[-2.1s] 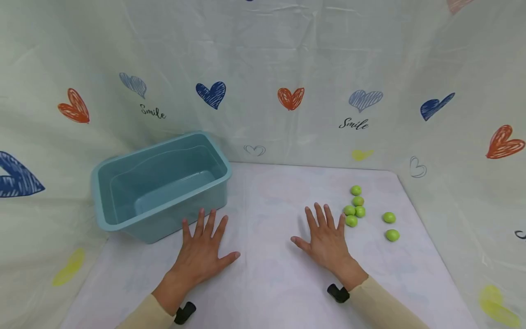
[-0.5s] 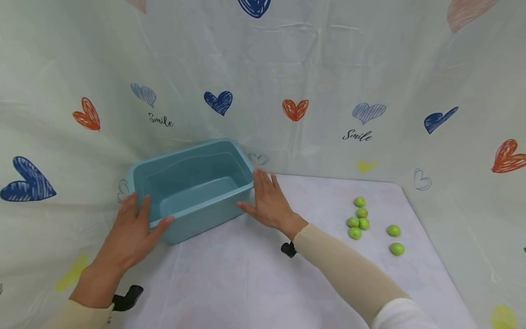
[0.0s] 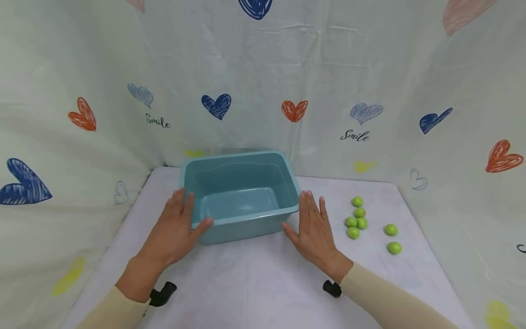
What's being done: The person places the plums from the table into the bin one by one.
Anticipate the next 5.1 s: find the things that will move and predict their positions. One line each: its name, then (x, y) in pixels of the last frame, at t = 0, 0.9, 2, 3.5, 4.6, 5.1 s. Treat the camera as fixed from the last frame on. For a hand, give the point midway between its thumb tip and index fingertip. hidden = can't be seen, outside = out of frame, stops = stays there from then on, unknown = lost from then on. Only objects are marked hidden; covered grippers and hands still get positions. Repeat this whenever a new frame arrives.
teal plastic bin: (240, 196) (262, 207) (258, 214) stops
left hand: (195, 208) (211, 206) (206, 217) stops
right hand: (292, 210) (313, 210) (310, 218) (325, 215) (400, 249) (397, 248)

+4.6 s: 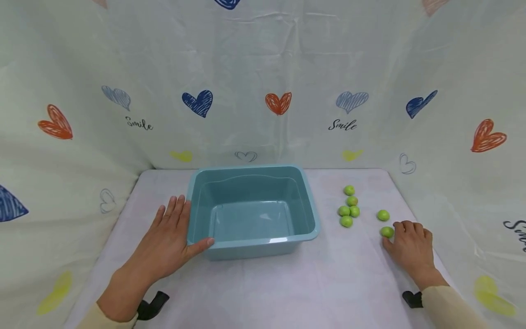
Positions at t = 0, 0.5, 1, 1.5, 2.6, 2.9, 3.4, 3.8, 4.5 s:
green plum: (387, 232) (386, 231) (374, 220) (352, 204) (268, 211) stops
right hand: (392, 236) (390, 236) (379, 224) (359, 208) (272, 211) stops

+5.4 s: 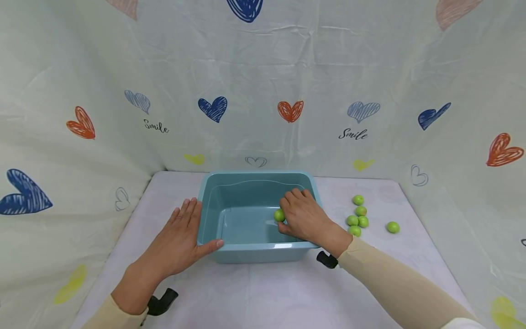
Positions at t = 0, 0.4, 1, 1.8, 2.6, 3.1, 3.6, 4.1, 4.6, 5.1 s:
green plum: (279, 216) (280, 215) (296, 235) stops
green plum: (393, 227) (393, 227) (393, 227) (393, 227) (393, 227) (395, 227) (393, 218) (370, 199) (318, 181) (272, 207)
right hand: (282, 219) (282, 219) (282, 218) (344, 194) (403, 234) (399, 232) (396, 224) (377, 204) (323, 181) (278, 208)

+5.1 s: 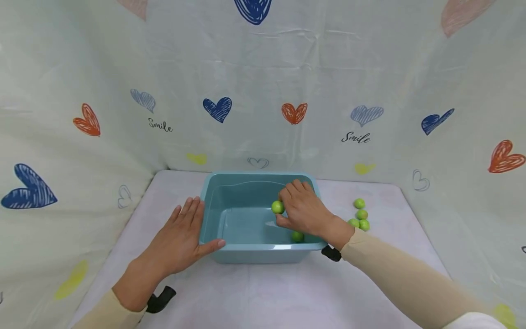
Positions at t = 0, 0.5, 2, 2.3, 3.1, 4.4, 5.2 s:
green plum: (278, 207) (279, 210) (279, 222) stops
right hand: (280, 209) (279, 214) (277, 215) (276, 215) (343, 211) (360, 237) (359, 228)

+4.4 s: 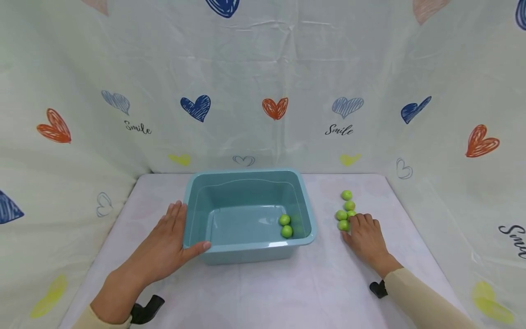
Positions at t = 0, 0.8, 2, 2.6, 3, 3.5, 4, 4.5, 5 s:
green plum: (344, 226) (341, 216) (267, 201) (258, 215) (259, 217) (259, 218) (282, 210) stops
right hand: (348, 229) (346, 220) (268, 202) (258, 217) (260, 220) (261, 220) (260, 220) (260, 206) (308, 180)

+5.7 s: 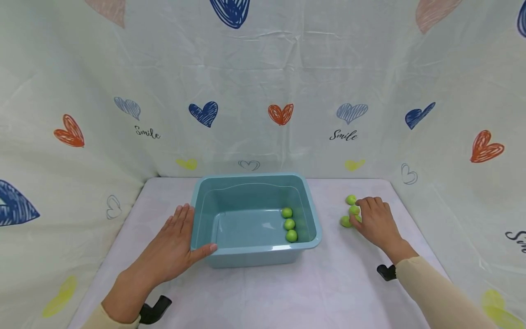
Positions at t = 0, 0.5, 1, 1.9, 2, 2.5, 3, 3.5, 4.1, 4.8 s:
green plum: (346, 221) (346, 221) (346, 221) (346, 220) (346, 221) (345, 212) (323, 186) (281, 200) (270, 213) (267, 214)
right hand: (356, 212) (355, 222) (350, 222) (349, 224) (348, 223) (347, 213) (325, 189) (281, 201) (268, 215) (267, 215)

